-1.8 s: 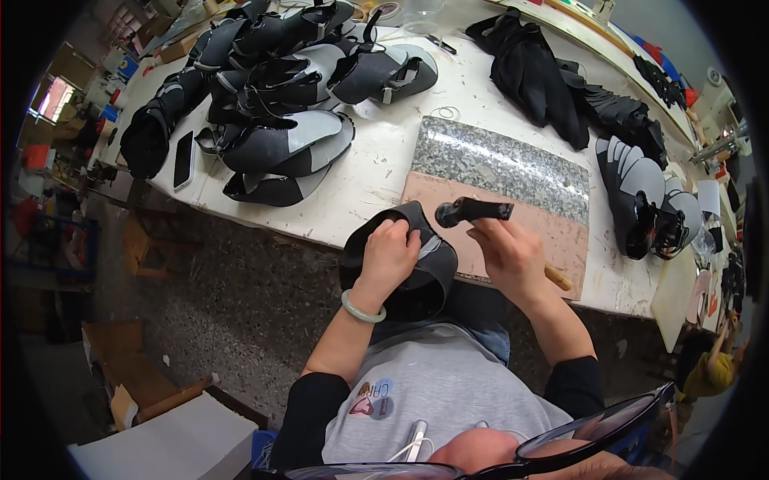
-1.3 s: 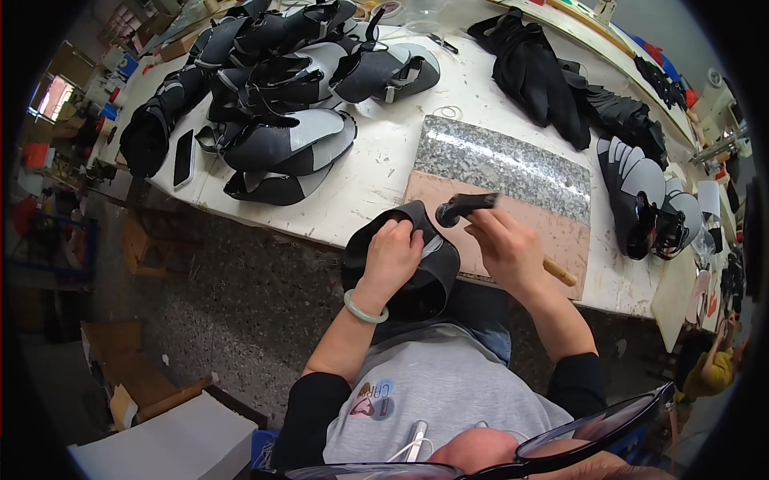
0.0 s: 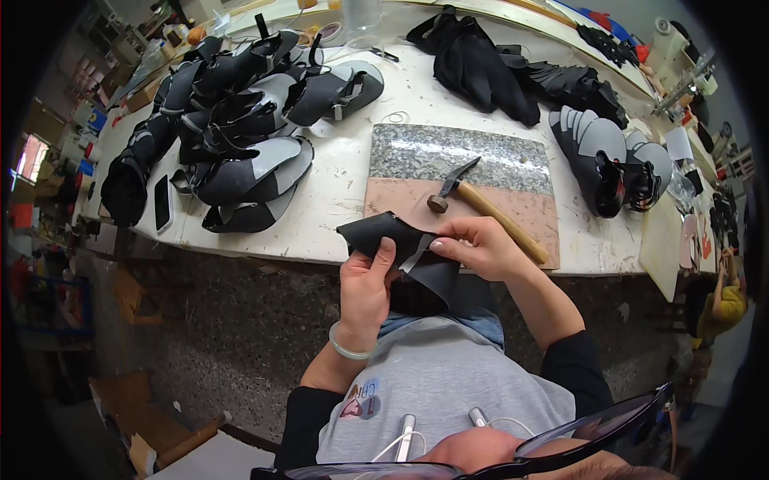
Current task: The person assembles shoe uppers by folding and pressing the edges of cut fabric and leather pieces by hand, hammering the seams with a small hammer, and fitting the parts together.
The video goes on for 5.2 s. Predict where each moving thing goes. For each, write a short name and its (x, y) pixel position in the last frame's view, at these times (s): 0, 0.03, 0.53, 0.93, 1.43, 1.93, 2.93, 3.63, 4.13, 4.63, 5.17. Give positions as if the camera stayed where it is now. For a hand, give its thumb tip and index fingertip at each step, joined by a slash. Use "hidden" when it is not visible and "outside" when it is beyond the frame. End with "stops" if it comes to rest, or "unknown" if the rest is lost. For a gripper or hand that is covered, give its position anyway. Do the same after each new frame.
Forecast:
wooden-handled hammer: (483, 208) (483, 208) (483, 208) (483, 208) (483, 208) (483, 208) (483, 208) (483, 208) (481, 205) (546, 194) (551, 202)
black and grey shoe upper: (402, 257) (405, 257) (500, 266) (662, 153) (615, 192) (611, 174) (596, 169) (602, 171) (608, 184) stops
black and grey shoe upper: (246, 172) (246, 172) (246, 172) (246, 172) (246, 172) (246, 172) (246, 172) (246, 172) (246, 172) (266, 141) (434, 189)
left hand: (388, 240)/(398, 233) (386, 238)/(401, 232) (430, 270)/(455, 265) (438, 269)/(453, 268) (455, 279)/(464, 278) (460, 284)/(468, 283) (454, 285)/(464, 284) (429, 274)/(438, 268) (211, 192)/(186, 194) (286, 162)/(261, 152) (402, 240)/(383, 201)
right hand: (434, 246)/(432, 245) (436, 247)/(432, 248) (511, 249)/(506, 250) (662, 194)/(662, 184) (600, 247)/(601, 236) (596, 181)/(617, 167) (570, 189)/(593, 177) (597, 196)/(620, 181) (501, 229)/(503, 204) (540, 213)/(546, 190) (455, 227)/(447, 217)

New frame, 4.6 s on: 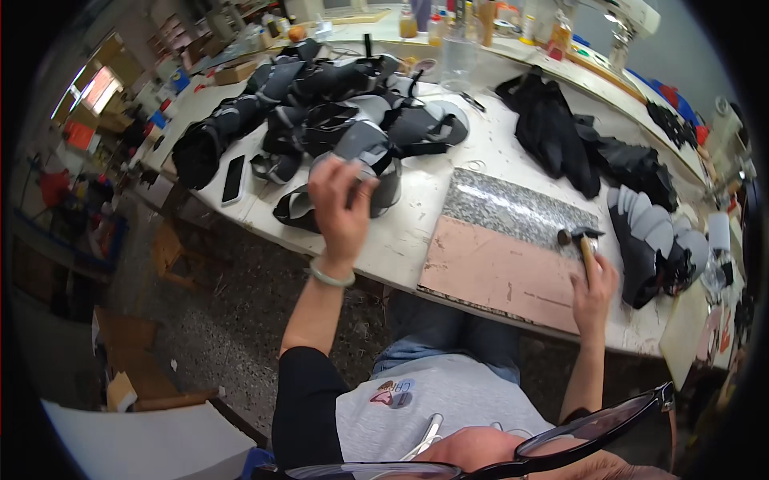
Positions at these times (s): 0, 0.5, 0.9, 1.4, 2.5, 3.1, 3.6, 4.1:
black and grey shoe upper: (357, 156) (493, 237) (577, 251) (512, 249) (460, 264) (462, 265) (467, 267) (478, 279)
black and grey shoe upper with buckle strap: hidden (416, 228) (411, 166) (295, 178) stops
left hand: (374, 181)/(356, 165) (456, 277)/(449, 237) (413, 187)/(414, 167) (314, 217)/(319, 192) (489, 287)/(491, 269) (484, 283)/(489, 268) (480, 274)/(489, 263) (485, 256)/(501, 261)
right hand: (581, 277)/(591, 257) (507, 274)/(502, 264) (594, 294)/(593, 265) (513, 298)/(521, 283) (501, 299)/(497, 278) (495, 301)/(492, 289) (493, 294)/(496, 292) (500, 304)/(508, 303)

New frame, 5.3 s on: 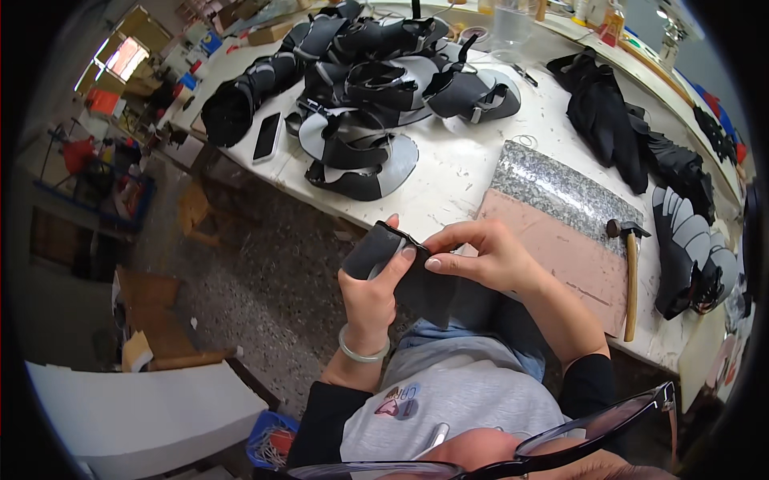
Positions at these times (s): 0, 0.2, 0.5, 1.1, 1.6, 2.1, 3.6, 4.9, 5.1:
wooden-handled hammer: (632, 266) (632, 266) (632, 266) (632, 266) (632, 266) (632, 266) (632, 266) (573, 262) (553, 273)
black and grey shoe upper: (396, 264) (384, 257) (392, 258) (390, 265) (394, 262) (395, 260) (444, 316) (463, 264) (461, 265)
left hand: (410, 252)/(394, 220) (407, 250)/(388, 221) (415, 256)/(397, 224) (403, 260)/(400, 251) (404, 265)/(404, 256) (417, 267)/(411, 253) (445, 311)/(444, 295) (474, 260)/(462, 244) (471, 261)/(460, 247)
right hand: (433, 266)/(426, 249) (432, 252)/(424, 253) (431, 259)/(429, 263) (420, 260)/(421, 267) (436, 250)/(429, 261) (435, 262)/(427, 267) (467, 313)/(460, 322) (565, 276)/(569, 244) (537, 281)/(530, 254)

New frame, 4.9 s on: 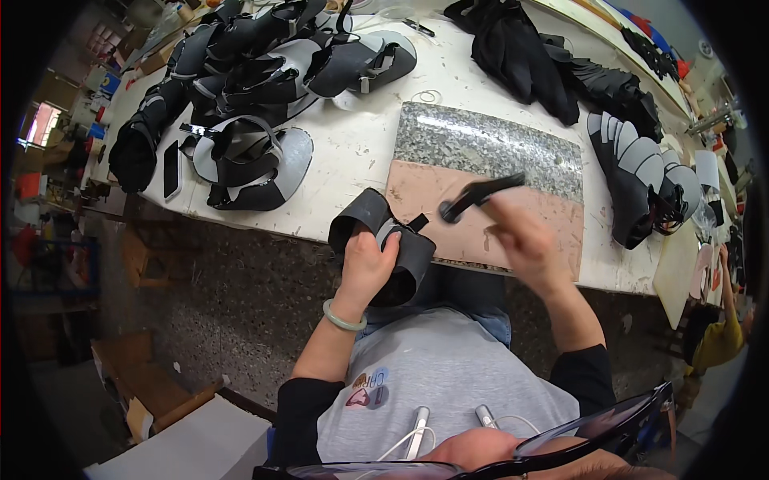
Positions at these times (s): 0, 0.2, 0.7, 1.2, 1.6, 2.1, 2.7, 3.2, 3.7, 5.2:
wooden-handled hammer: (505, 218) (484, 235) (472, 237) (484, 227) (474, 220) (477, 207) (543, 220) stops
black and grey shoe upper: (387, 244) (385, 245) (384, 245) (393, 251) (390, 248) (389, 251) (513, 289) (585, 315) (687, 329) (652, 198)
left hand: (398, 237)/(381, 223) (395, 238)/(381, 226) (383, 226)/(374, 232) (397, 231)/(389, 231) (386, 219)/(375, 230) (383, 221)/(377, 229) (449, 245)/(469, 238) (530, 262)/(549, 271) (538, 333)/(545, 324) (473, 295)/(481, 296)
right hand: (500, 233)/(496, 200) (470, 245)/(452, 222) (465, 248)/(443, 221) (472, 237)/(454, 209) (458, 231)/(438, 204) (470, 217)/(464, 184) (506, 277)/(506, 263) (578, 309)/(571, 294) (688, 317)/(688, 303) (634, 222)/(658, 210)

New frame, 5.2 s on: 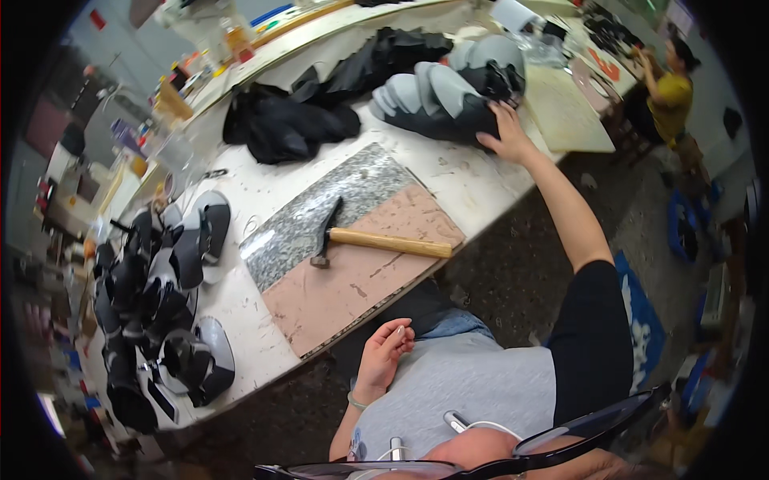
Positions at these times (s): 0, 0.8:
wooden-handled hammer: (373, 241) (347, 248)
black and grey shoe upper: (463, 106) (445, 125)
left hand: (397, 330)/(406, 323) (207, 373)/(191, 370)
right hand: (479, 134)/(488, 101) (372, 245)/(357, 228)

